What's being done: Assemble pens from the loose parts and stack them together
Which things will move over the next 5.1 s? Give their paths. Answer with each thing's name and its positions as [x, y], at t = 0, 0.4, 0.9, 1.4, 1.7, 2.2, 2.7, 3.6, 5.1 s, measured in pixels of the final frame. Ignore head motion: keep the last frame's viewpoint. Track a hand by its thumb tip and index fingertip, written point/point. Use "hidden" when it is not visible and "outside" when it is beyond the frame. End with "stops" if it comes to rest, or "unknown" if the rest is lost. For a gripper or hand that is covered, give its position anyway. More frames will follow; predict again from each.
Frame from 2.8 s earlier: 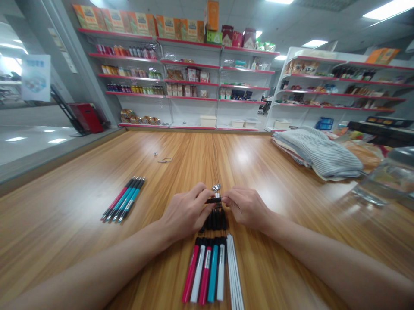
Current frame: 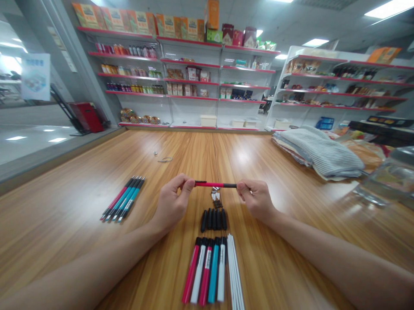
pink pen with black grip: [214, 185] [215, 184] [216, 188] [216, 185] [216, 186] [217, 188] [216, 187] [228, 193] [244, 184]
silver pen tip: hidden hidden hidden hidden hidden hidden hidden [239, 174] [255, 168]
left hand: [193, 182]/[191, 192] [194, 182]/[193, 191] [200, 183]/[193, 196] [200, 186]/[197, 188] [200, 188]/[198, 189] [200, 182]/[194, 201] [201, 186]/[199, 193] [216, 226]/[225, 216] [209, 201]/[218, 188]
right hand: [239, 185]/[244, 199] [239, 185]/[244, 199] [239, 187]/[244, 199] [240, 185]/[245, 198] [241, 182]/[245, 198] [239, 186]/[245, 199] [239, 185]/[246, 198] [236, 180]/[231, 187] [244, 181]/[242, 181]

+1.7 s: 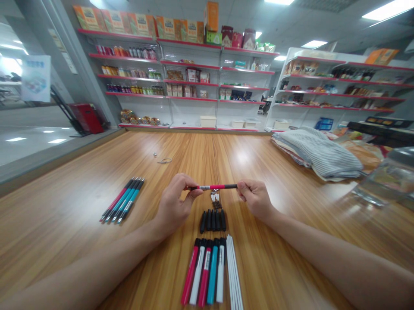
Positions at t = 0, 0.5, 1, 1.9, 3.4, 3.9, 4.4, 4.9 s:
pink pen with black grip: [215, 187] [216, 189] [216, 188] [227, 194] [243, 185] [237, 186] [237, 185] [222, 198]
silver pen tip: hidden hidden hidden [238, 175] [254, 169] [241, 170] [240, 170] hidden
left hand: [199, 189]/[197, 190] [199, 183]/[194, 202] [200, 187]/[198, 194] [215, 227]/[224, 217] [208, 201]/[217, 189] [209, 202]/[217, 190] [208, 202]/[216, 192] [209, 201]/[214, 191]
right hand: [240, 183]/[244, 198] [238, 187]/[244, 199] [238, 186]/[245, 199] [235, 181]/[230, 188] [243, 182]/[241, 182] [236, 185]/[234, 186] [234, 188]/[232, 188] [225, 204]/[220, 199]

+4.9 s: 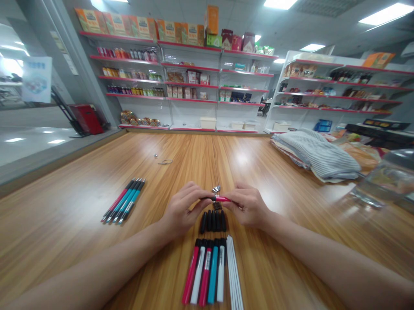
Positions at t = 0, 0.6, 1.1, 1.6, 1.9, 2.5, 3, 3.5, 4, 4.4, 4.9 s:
pink pen with black grip: [223, 199] [221, 194] [221, 199] [135, 173] [149, 169] [109, 196] [100, 198] [107, 203] stops
silver pen tip: hidden hidden hidden [110, 195] hidden hidden hidden [91, 224] [94, 222] stops
left hand: [209, 202]/[214, 191] [200, 193]/[207, 191] [207, 199]/[205, 201] [145, 170]/[138, 172] [154, 171]/[151, 170] [115, 187]/[114, 186] [123, 187]/[112, 186] [122, 190]/[127, 179] [123, 191]/[129, 180] [128, 186]/[130, 181] [138, 179]/[131, 177]
right hand: [225, 205]/[220, 200] [231, 198]/[230, 196] [227, 204]/[226, 203] [230, 195]/[235, 203] stops

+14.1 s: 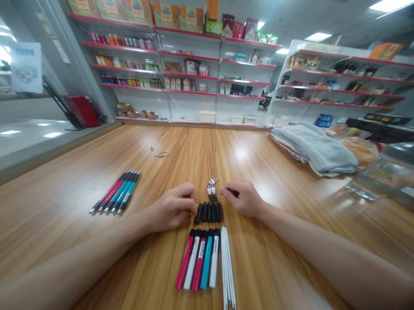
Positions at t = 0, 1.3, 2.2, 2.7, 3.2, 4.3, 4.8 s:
pink pen barrel with black end: [185, 259] [181, 212] [182, 205] [187, 206] [189, 205] [182, 174] [198, 195]
black pen grip: [219, 212] [219, 212] [219, 212] [219, 212] [219, 212] [219, 212] [243, 216]
left hand: [192, 207]/[195, 217] [184, 197]/[191, 204] [180, 193]/[189, 196] [182, 193]/[190, 195] [182, 192]/[190, 191] [181, 177]/[184, 185] [194, 195]/[198, 204]
right hand: [223, 191]/[224, 198] [224, 192]/[216, 190] [224, 192]/[218, 190] [224, 211]/[240, 211] [229, 240]/[243, 232] [225, 189]/[218, 187] [234, 199]/[226, 199]

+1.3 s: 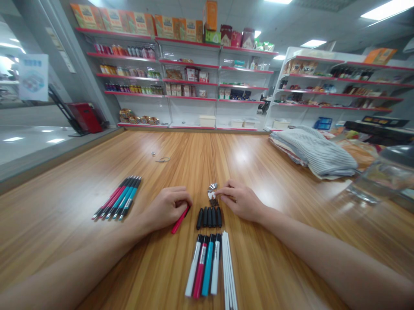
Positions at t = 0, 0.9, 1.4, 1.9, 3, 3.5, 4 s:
pink pen barrel with black end: [182, 217] [183, 211] [188, 211] [190, 210] [183, 179] [199, 200] [198, 198]
black pen grip: [219, 217] [219, 217] [219, 217] [219, 217] [219, 217] [243, 221] [239, 224]
black pen grip: [214, 217] [214, 217] [214, 217] [214, 217] [214, 217] [214, 217] [229, 220]
left hand: [185, 202]/[192, 209] [181, 198]/[190, 201] [183, 198]/[191, 200] [183, 198]/[191, 196] [182, 182]/[185, 190] [195, 200]/[199, 209] [196, 199]/[202, 209]
right hand: [225, 196]/[217, 194] [225, 196]/[218, 195] [224, 216]/[241, 216] [230, 245]/[244, 237] [226, 194]/[219, 192] [234, 204]/[227, 204] [235, 212]/[228, 214]

